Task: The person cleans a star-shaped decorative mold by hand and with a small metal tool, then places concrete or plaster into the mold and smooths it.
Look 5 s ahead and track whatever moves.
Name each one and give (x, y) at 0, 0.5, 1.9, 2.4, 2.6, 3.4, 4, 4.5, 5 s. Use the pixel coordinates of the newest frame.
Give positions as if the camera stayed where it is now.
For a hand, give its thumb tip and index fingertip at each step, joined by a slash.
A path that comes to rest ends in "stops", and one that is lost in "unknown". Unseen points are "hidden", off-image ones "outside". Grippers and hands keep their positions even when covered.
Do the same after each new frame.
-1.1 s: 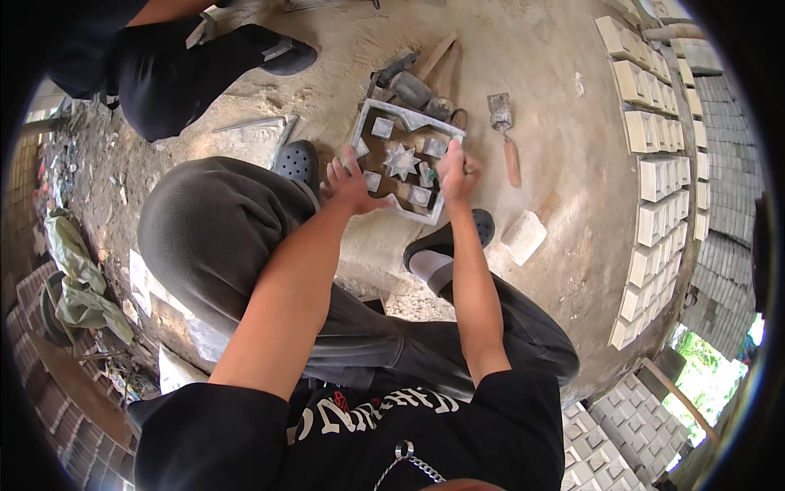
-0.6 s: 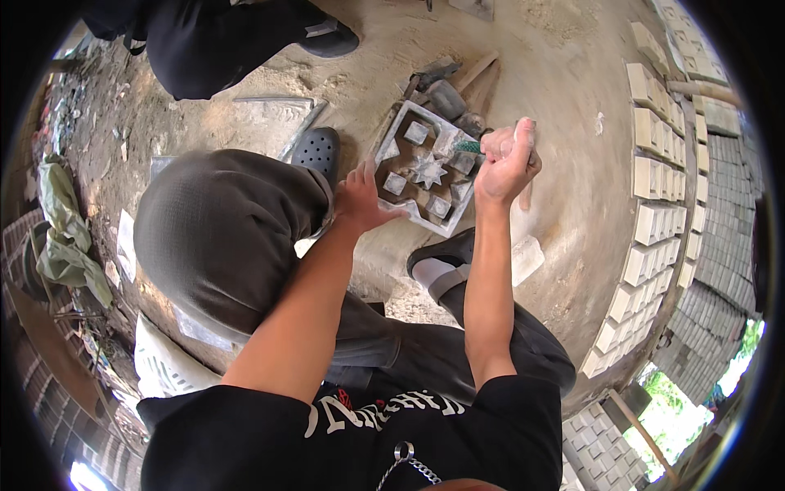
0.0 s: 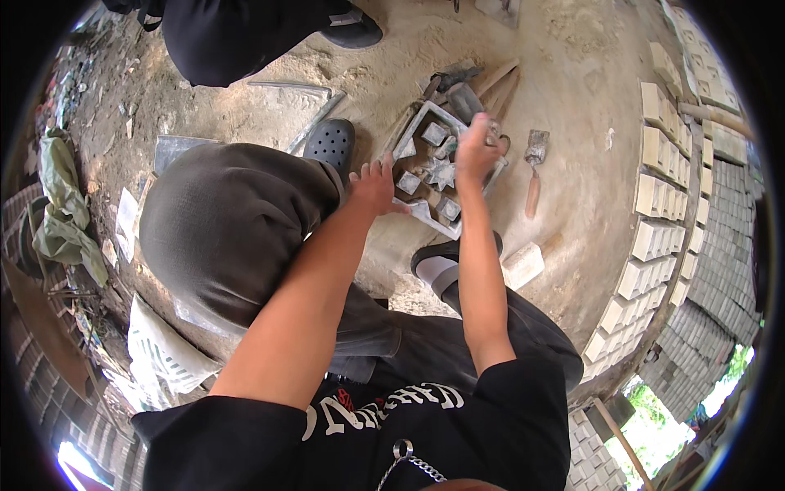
small metal hand tool with green neck: (454, 152) (457, 154) (435, 176) (428, 173) (429, 176) (426, 175) (429, 169) stops
left hand: (409, 213)/(383, 153) (409, 210)/(383, 151) (406, 185)/(361, 168) stops
right hand: (494, 111)/(473, 136) (496, 115)/(473, 137) (457, 138)/(446, 168) (454, 147)/(445, 174) (457, 151)/(447, 179) (449, 149)/(442, 175) (457, 143)/(456, 170) (452, 140)/(450, 169) (444, 136)/(442, 162)

